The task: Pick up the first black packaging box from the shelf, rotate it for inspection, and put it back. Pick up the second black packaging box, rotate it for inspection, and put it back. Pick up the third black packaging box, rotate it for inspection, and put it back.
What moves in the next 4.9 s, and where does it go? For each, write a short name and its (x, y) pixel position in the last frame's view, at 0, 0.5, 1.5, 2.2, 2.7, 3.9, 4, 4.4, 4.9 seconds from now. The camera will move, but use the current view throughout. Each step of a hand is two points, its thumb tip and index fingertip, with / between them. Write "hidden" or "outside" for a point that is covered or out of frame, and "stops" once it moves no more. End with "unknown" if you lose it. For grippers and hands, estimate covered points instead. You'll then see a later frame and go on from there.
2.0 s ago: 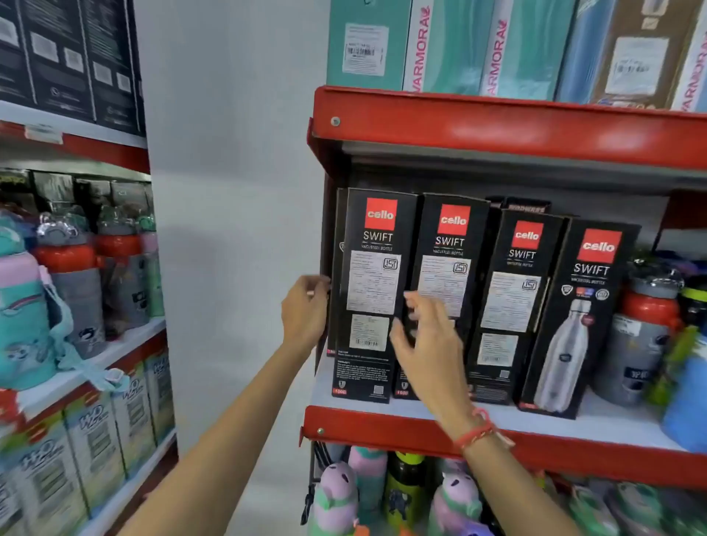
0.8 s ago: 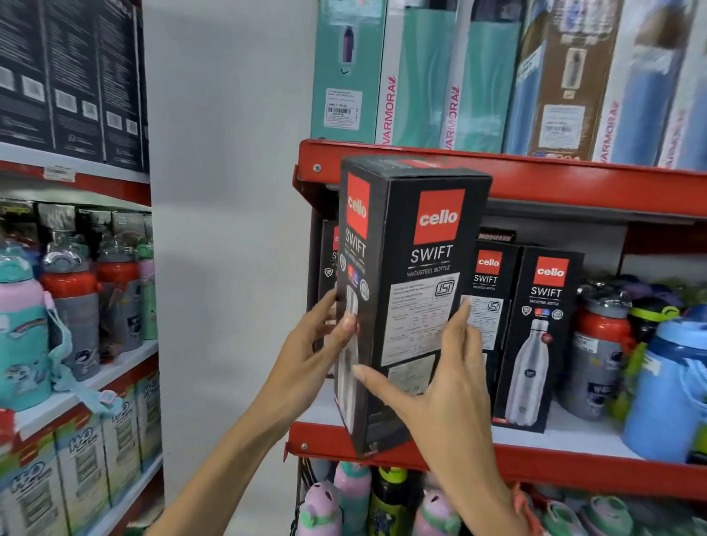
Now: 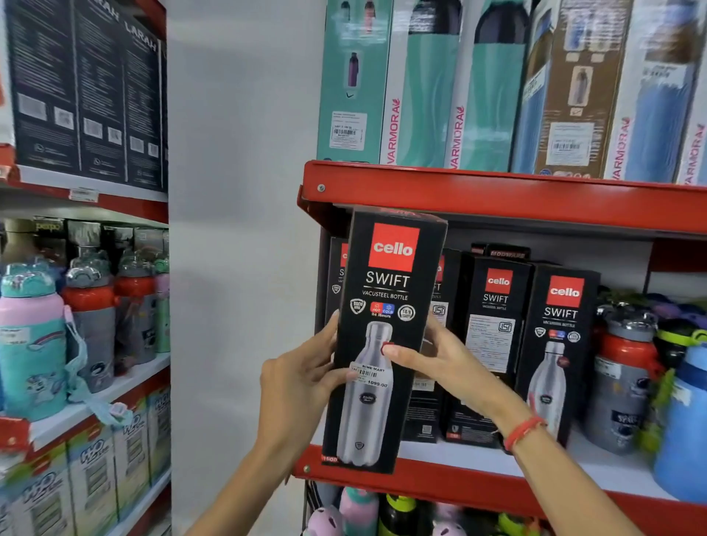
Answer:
black Cello Swift bottle box: (381, 337) (350, 342) stops
black Cello Swift bottle box: (434, 348) (434, 348) (441, 342) (473, 336) (442, 343) (423, 348) stops
black Cello Swift bottle box: (488, 348) (488, 348) (488, 348) (488, 348) (488, 348) (480, 347) (479, 347) (492, 348) (548, 328)
left hand: (354, 377)/(337, 315) (332, 362)/(319, 314) (393, 349)/(397, 325) (469, 381)/(458, 327) (435, 361)/(407, 310) (420, 359)/(396, 353) (426, 376)/(411, 372) (455, 354)/(460, 343) (521, 366)/(505, 319)
right hand: (384, 351)/(393, 296) (350, 339)/(376, 298) (402, 359)/(474, 330) (498, 389)/(517, 290) (463, 362)/(467, 308) (455, 331)/(527, 312) (453, 330)/(523, 315) (462, 342)/(525, 323) (557, 371)/(606, 302)

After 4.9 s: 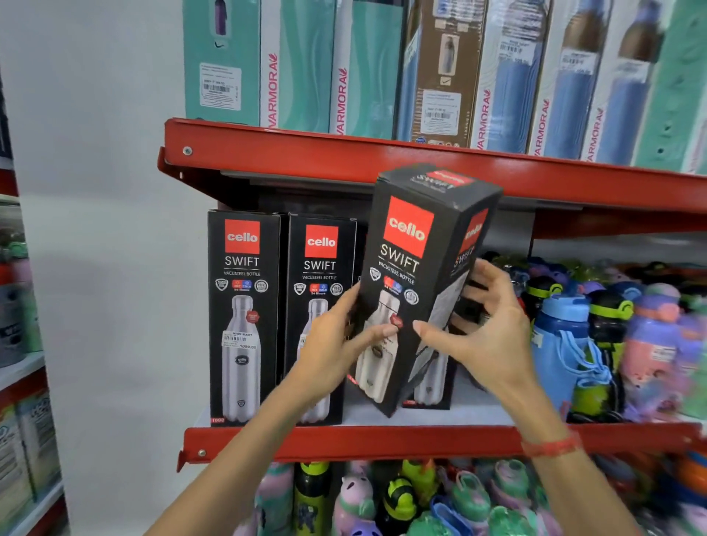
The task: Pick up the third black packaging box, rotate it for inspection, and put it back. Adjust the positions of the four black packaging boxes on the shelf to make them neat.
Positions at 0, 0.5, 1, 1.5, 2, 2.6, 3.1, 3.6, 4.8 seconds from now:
black Cello Swift bottle box: (418, 290) (404, 314) (396, 316) (386, 324) stops
left hand: (394, 327)/(383, 284) (399, 342)/(387, 297) (392, 323)/(365, 285) (370, 351)/(360, 294) (353, 370)/(370, 335) (216, 384)/(207, 345) (197, 404)/(192, 360) (300, 408)/(283, 368) (301, 419)/(286, 380)
right hand: (416, 328)/(462, 262) (418, 332)/(425, 252) (408, 315)/(418, 272) (398, 319)/(410, 285) (400, 324)/(410, 297) (234, 410)/(279, 346) (247, 415)/(274, 358) (319, 404)/(348, 363) (334, 403)/(357, 370)

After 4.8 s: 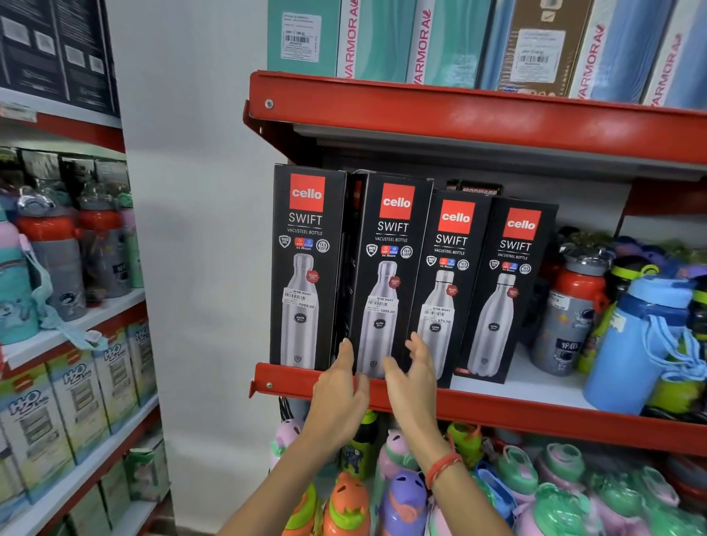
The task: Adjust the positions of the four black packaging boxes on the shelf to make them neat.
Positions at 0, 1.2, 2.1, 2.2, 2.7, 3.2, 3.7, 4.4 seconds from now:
black Cello Swift bottle box: (507, 291) (507, 291) (507, 291) (507, 291) (507, 291) (507, 291) (510, 291) (529, 303)
left hand: (358, 368)/(345, 331) (353, 366)/(334, 317) (432, 375)/(414, 338) (434, 370)/(414, 333) (422, 390)/(402, 345) (504, 396)/(503, 352) (498, 362)/(467, 335) (507, 373)/(476, 341)
right hand: (389, 358)/(413, 330) (384, 358)/(405, 320) (459, 357)/(477, 334) (457, 354)/(473, 329) (457, 380)/(467, 341) (514, 372)/(507, 350) (522, 360)/(520, 335) (540, 368)/(549, 337)

